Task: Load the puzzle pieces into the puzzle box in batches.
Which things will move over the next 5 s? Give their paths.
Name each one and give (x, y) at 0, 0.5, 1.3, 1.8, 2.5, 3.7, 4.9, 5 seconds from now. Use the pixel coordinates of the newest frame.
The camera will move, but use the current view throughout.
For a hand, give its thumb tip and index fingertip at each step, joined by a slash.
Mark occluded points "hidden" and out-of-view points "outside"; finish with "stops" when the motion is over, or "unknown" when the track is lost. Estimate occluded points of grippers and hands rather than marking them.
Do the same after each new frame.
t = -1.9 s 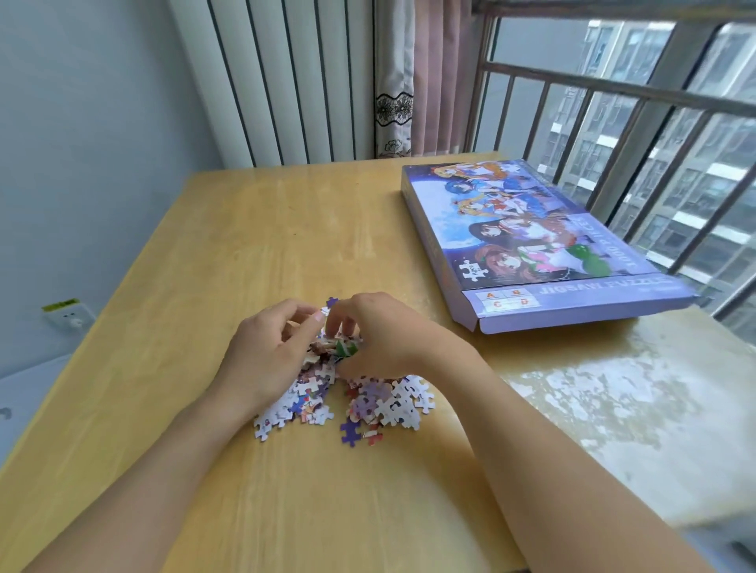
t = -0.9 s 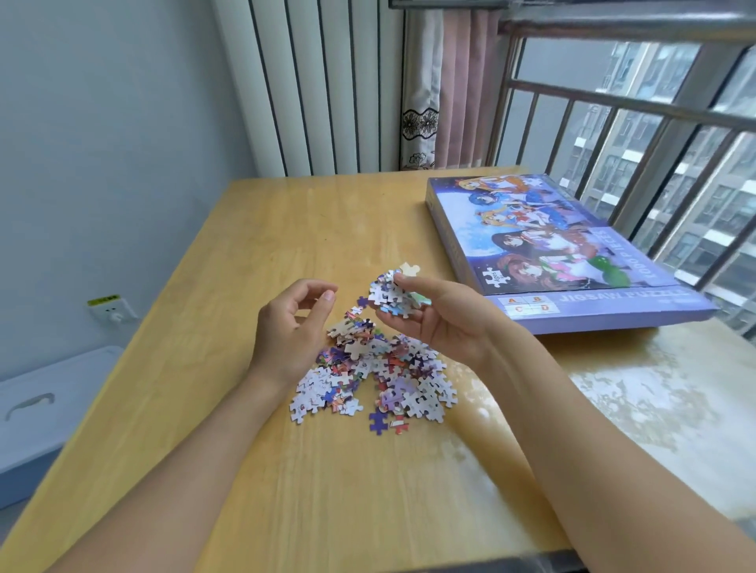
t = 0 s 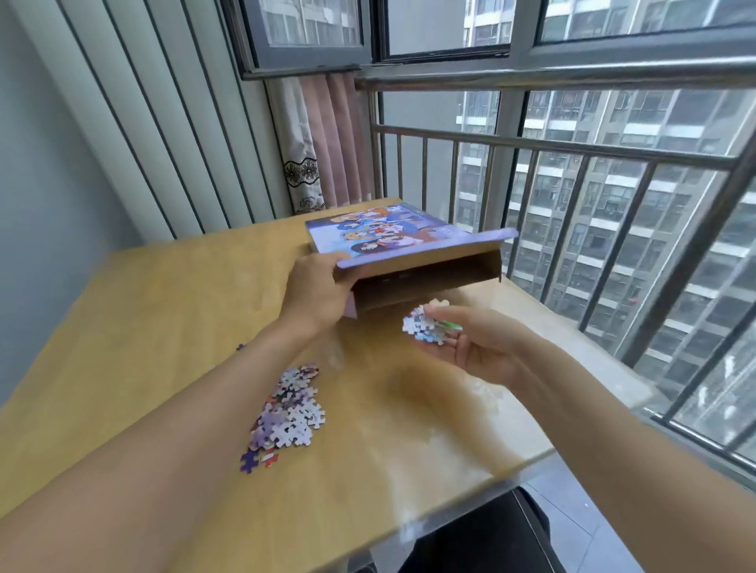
purple jigsaw puzzle box: (402, 250) (396, 192) (383, 167) (386, 247) (371, 273) stops
pile of loose puzzle pieces: (286, 416) (286, 416) (286, 416) (286, 416) (254, 405) (252, 419) (249, 440) (249, 443)
handful of puzzle pieces: (429, 323) (398, 211) hidden hidden hidden hidden hidden hidden
left hand: (365, 263)/(354, 286) (332, 173)/(327, 189) (276, 101)/(272, 102) (314, 249)/(321, 252) (217, 376)/(213, 351) (216, 465)/(219, 386) (206, 409)/(195, 387) (200, 403)/(193, 388)
right hand: (420, 315)/(414, 319) (390, 209)/(387, 218) (396, 170)/(388, 179) (362, 295)/(374, 298) (217, 478)/(290, 351) (288, 478)/(229, 380) (247, 455)/(218, 402) (246, 452)/(227, 405)

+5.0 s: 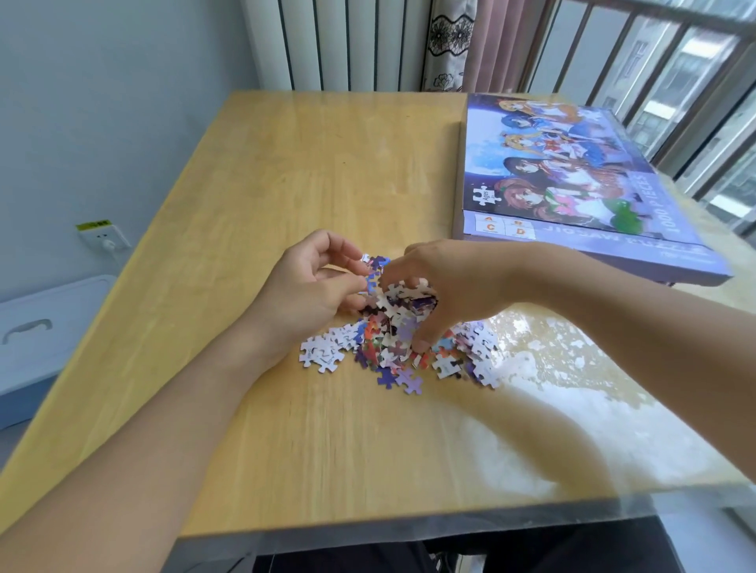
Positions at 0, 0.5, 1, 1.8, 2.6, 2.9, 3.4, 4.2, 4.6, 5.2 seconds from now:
purple jigsaw puzzle box: (563, 181) (563, 181) (563, 181) (645, 106) (628, 141) (556, 176) (545, 187) stops
pile of loose puzzle pieces: (396, 339) (402, 328) (402, 328) (402, 328) (402, 328) (402, 328) (383, 319) (398, 328) (405, 330) (405, 338)
handful of puzzle pieces: (408, 299) (441, 273) (548, 299) (682, 143) hidden hidden hidden hidden hidden hidden
left hand: (362, 282)/(360, 263) (363, 257)/(361, 254) (454, 250)/(510, 206) (623, 16)/(629, 30) (578, 53)/(584, 56) (460, 217)/(470, 201) (379, 262)/(391, 243) (394, 353)/(374, 262) (397, 357)/(399, 290) (372, 266)/(389, 260)
right hand: (410, 352)/(383, 292) (433, 294)/(438, 287) (528, 299)/(523, 292) (687, 128)/(653, 143) (572, 227)/(553, 204) (448, 388)/(479, 264) (355, 372)/(391, 258) (452, 430)/(408, 279) (447, 375)/(411, 302) (430, 373)/(405, 308)

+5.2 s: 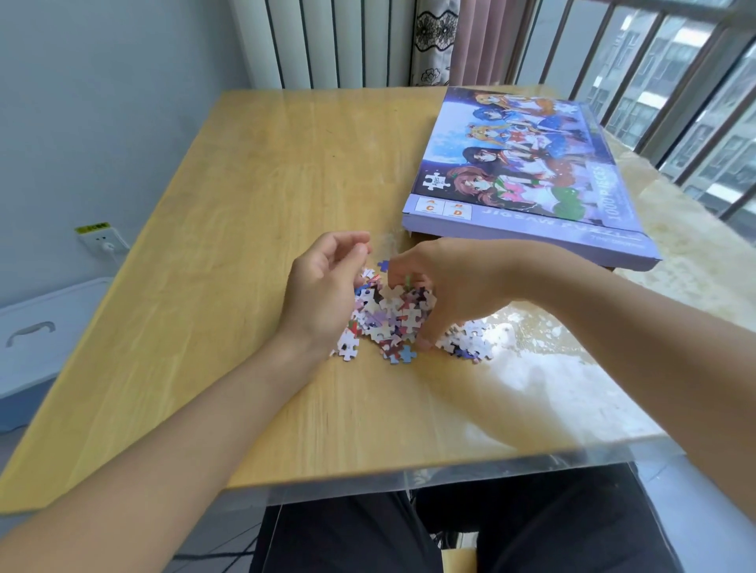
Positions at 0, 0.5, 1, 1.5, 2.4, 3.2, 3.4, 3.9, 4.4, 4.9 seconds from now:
purple jigsaw puzzle box: (521, 171) (521, 171) (521, 171) (521, 171) (521, 171) (521, 171) (521, 171) (529, 170) (576, 138) (604, 106)
pile of loose puzzle pieces: (392, 317) (407, 331) stops
handful of puzzle pieces: hidden (366, 240) (320, 259) (322, 262) (347, 240) (496, 275) (487, 275) (490, 288) (548, 212) (561, 133)
left hand: (358, 249)/(373, 242) (330, 211)/(368, 221) (311, 239)/(330, 225) (322, 246)/(328, 224) (321, 208)/(347, 200) (516, 206)/(524, 203) (520, 214)/(537, 194) (417, 222)/(436, 201) (487, 90)/(486, 103) (518, 41)/(515, 60)
right hand: (414, 347)/(391, 288) (374, 262)/(357, 235) (385, 394)/(351, 281) (399, 311)/(391, 287) (412, 213)/(393, 230) (479, 251)/(479, 230) (482, 256)/(466, 225) (500, 263)/(475, 249) (563, 180)/(531, 177) (598, 117)/(574, 103)

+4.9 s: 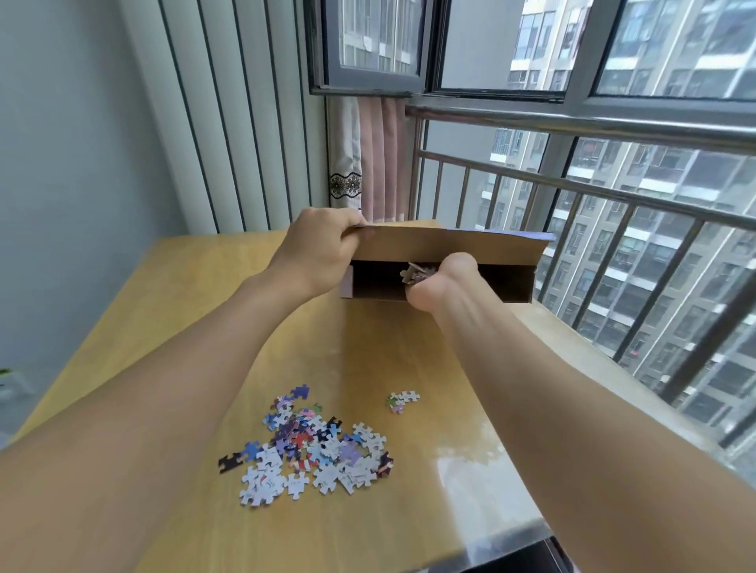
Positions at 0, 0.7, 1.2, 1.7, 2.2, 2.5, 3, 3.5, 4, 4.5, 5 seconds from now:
purple jigsaw puzzle box: (439, 258) (431, 199) (417, 180) (411, 191) (416, 293) (413, 294) (413, 301) stops
handful of puzzle pieces: hidden hidden hidden hidden hidden hidden hidden (352, 387) (287, 401) (300, 414) (194, 422)
left hand: (367, 228)/(369, 237) (357, 150)/(361, 157) (351, 128)/(350, 114) (313, 169)/(311, 131) (346, 316)/(338, 304) (340, 348)/(340, 320) (303, 357)/(302, 354) (305, 342)/(319, 351) (279, 366)/(300, 363) (290, 368)/(316, 368) (205, 388)/(212, 388)
right hand: (437, 265)/(421, 255) (429, 235)/(416, 203) (439, 168)/(440, 178) (427, 222)/(422, 223) (395, 411)/(392, 390) (396, 413)/(387, 398) (393, 430)/(371, 406) (356, 397)/(345, 365) (415, 434)/(406, 423) (324, 400)/(331, 385) (345, 499)/(326, 401)

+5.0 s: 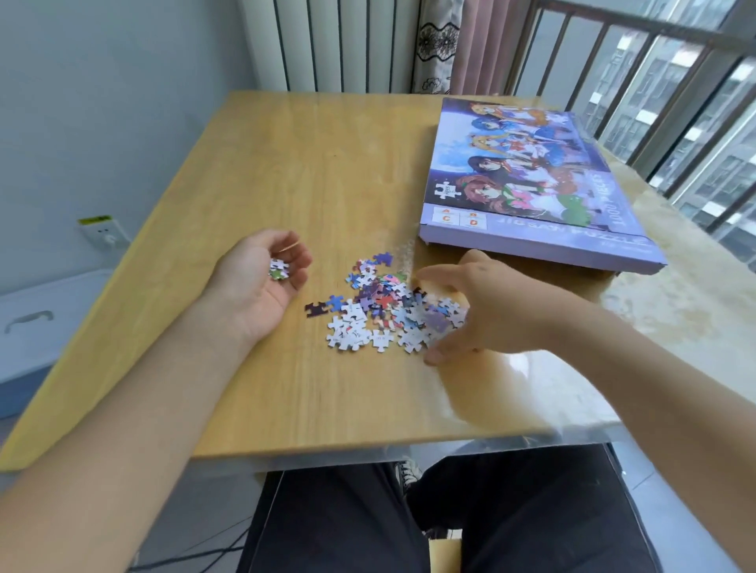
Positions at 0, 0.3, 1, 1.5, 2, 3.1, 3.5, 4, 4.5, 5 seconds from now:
pile of loose puzzle pieces: (387, 310) (379, 313) (415, 331) stops
handful of puzzle pieces: (279, 269) (323, 273) (330, 266) (288, 265) (296, 272) (308, 274) (325, 269) (336, 261) (367, 267) (376, 267)
left hand: (289, 238)/(297, 238) (328, 237)/(338, 238) (325, 222)/(352, 226) (266, 237)/(302, 226) (276, 232)/(313, 230) (297, 236)/(329, 233) (315, 224)/(349, 228) (327, 235)/(353, 224) (354, 232)/(387, 231) (364, 231)/(398, 231)
right hand: (428, 365)/(412, 272) (417, 338)/(400, 295) (392, 250)/(393, 243) (350, 280)/(353, 234) (372, 333)/(354, 300) (404, 328)/(394, 306) (369, 263)/(366, 250) (443, 357)/(417, 290) (455, 340)/(449, 314) (454, 279)/(452, 262)

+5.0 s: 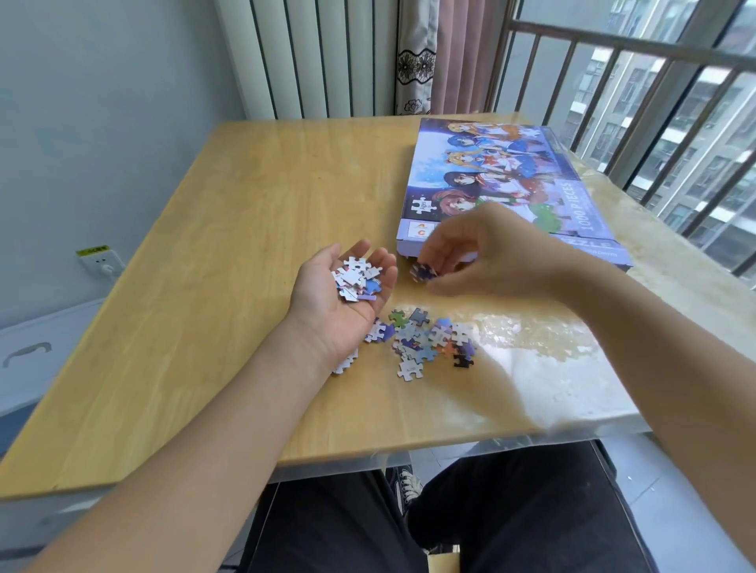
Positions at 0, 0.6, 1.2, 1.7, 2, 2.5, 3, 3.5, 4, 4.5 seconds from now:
purple jigsaw puzzle box: (499, 189) (499, 189) (499, 189) (499, 189) (499, 189) (499, 189) (499, 189) (499, 189) (499, 189) (480, 175)
handful of puzzle pieces: (357, 280) (363, 280) (374, 286) (394, 292) (358, 288) (372, 291) (375, 291) (372, 290) (388, 285) (450, 267)
left hand: (344, 246)/(375, 245) (348, 248)/(383, 245) (354, 244)/(394, 248) (376, 250)/(415, 256) (343, 252)/(377, 251) (358, 252)/(392, 254) (362, 250)/(395, 254) (359, 249)/(391, 254) (373, 251)/(407, 250) (437, 237)/(472, 233)
right hand: (429, 287)/(426, 271) (458, 375)/(435, 317) (454, 356)/(456, 334) (411, 288)/(409, 255) (459, 374)/(419, 324) (446, 354)/(431, 330) (443, 358)/(432, 325) (446, 342)/(435, 318) (443, 253)/(439, 204) (554, 163)/(533, 168)

